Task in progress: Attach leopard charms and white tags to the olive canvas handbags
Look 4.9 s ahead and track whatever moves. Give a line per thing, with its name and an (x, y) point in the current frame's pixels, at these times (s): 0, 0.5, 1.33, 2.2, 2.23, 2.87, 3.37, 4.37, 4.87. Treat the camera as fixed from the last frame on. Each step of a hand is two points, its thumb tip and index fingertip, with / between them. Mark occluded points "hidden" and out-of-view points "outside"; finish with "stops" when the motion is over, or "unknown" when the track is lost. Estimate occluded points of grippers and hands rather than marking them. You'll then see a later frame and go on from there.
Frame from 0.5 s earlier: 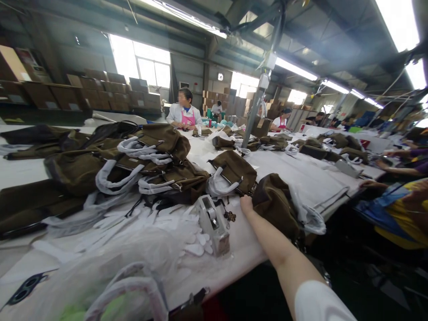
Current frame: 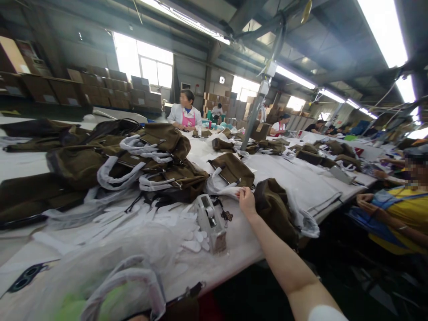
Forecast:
right hand: (242, 191)/(238, 190) outside (187, 316)/(193, 295) (201, 314)/(196, 301) (197, 319)/(192, 306) outside (162, 319)/(158, 316) outside outside

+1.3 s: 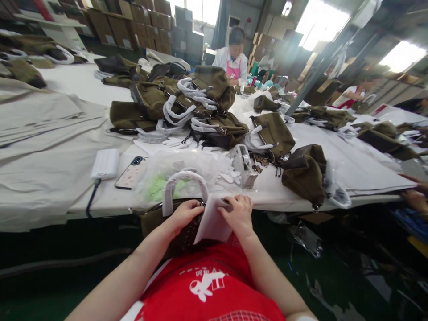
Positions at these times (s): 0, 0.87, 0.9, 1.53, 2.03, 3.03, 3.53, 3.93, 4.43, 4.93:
olive canvas handbag with wrapped handles: (181, 225) (179, 233) (179, 234) (178, 231) (180, 228) (185, 226) stops
white tissue wrapping sheet: (214, 221) (219, 224) (216, 225) (198, 229) (199, 229) (188, 243) (181, 242) (180, 244) (182, 235) (185, 236)
leopard charm with dark cords: (197, 210) (199, 201) (199, 200) (199, 207) (200, 204) (193, 220) (190, 225) (187, 230) hidden hidden
left hand: (208, 207)/(203, 211) (204, 193)/(204, 197) (205, 193)/(204, 198) (202, 201)/(198, 201) (197, 198)/(194, 197) (201, 213)/(204, 207) (200, 207)/(204, 206) (198, 197)/(201, 193) (199, 202)/(201, 192) (199, 203)/(203, 193)
right hand: (222, 206)/(226, 199) (231, 208)/(228, 202) (229, 209)/(225, 203) (208, 201)/(204, 203) (209, 200)/(204, 200) (201, 201)/(197, 211) (200, 200)/(207, 211) (201, 202)/(204, 208) stops

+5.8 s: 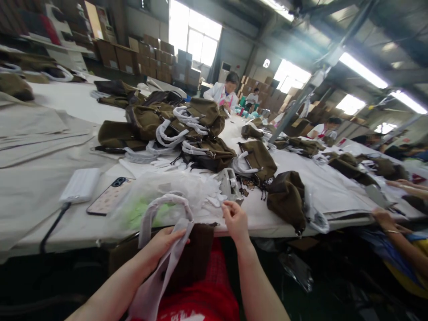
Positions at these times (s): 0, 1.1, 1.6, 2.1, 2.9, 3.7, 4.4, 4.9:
olive canvas handbag with wrapped handles: (171, 257) (170, 257) (164, 258) (162, 260) (162, 258) stops
white tissue wrapping sheet: (160, 275) (168, 272) (169, 275) (160, 272) (170, 247) (167, 252) (163, 262) (165, 263)
left hand: (189, 229)/(189, 235) (191, 229)/(190, 234) (192, 233)/(191, 236) (182, 232)/(185, 240) (155, 259)/(164, 240) (159, 267)/(165, 245) (172, 252)/(170, 262) unknown
right hand: (223, 205)/(222, 204) (230, 212)/(230, 217) (183, 226)/(196, 234) (191, 228)/(189, 237) (165, 245)/(166, 260) (177, 230)/(175, 251) (228, 205)/(224, 211) (239, 196)/(238, 198)

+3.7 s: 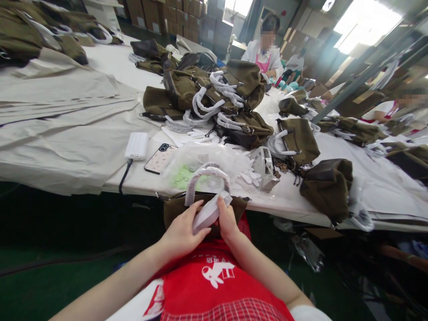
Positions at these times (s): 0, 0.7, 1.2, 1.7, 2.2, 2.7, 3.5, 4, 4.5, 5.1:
white tissue wrapping sheet: (211, 212) (208, 219) (209, 220) (210, 220) (211, 221) (208, 221) (198, 225) (196, 223) (197, 223) (199, 225)
left hand: (206, 222)/(208, 206) (216, 213)/(211, 219) unknown
right hand: (219, 196)/(215, 212) (267, 183)/(261, 188) (277, 176)/(275, 178) (277, 185)/(277, 189) (222, 211)/(222, 218) (213, 211)/(220, 223) (206, 213)/(206, 219) (198, 220)/(199, 225) (194, 228)/(190, 235) (204, 220)/(204, 235)

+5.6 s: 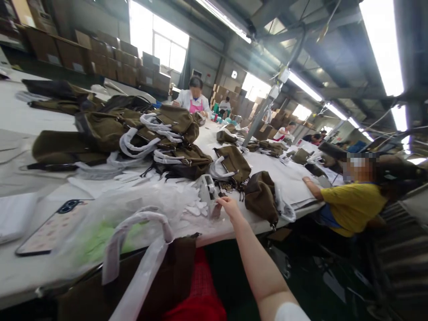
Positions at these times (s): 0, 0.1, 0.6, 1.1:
white tissue wrapping sheet: (127, 305) (128, 304) (135, 299) (133, 305)
right hand: (217, 198)/(218, 202) (217, 198)/(217, 202) (212, 226)/(213, 231) outside

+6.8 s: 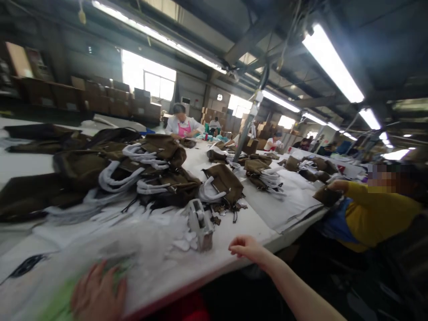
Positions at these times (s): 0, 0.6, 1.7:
left hand: (126, 280)/(123, 269) (65, 303)/(50, 293) outside/(28, 317)
right hand: (231, 250)/(231, 251) (185, 208)/(185, 206) unknown

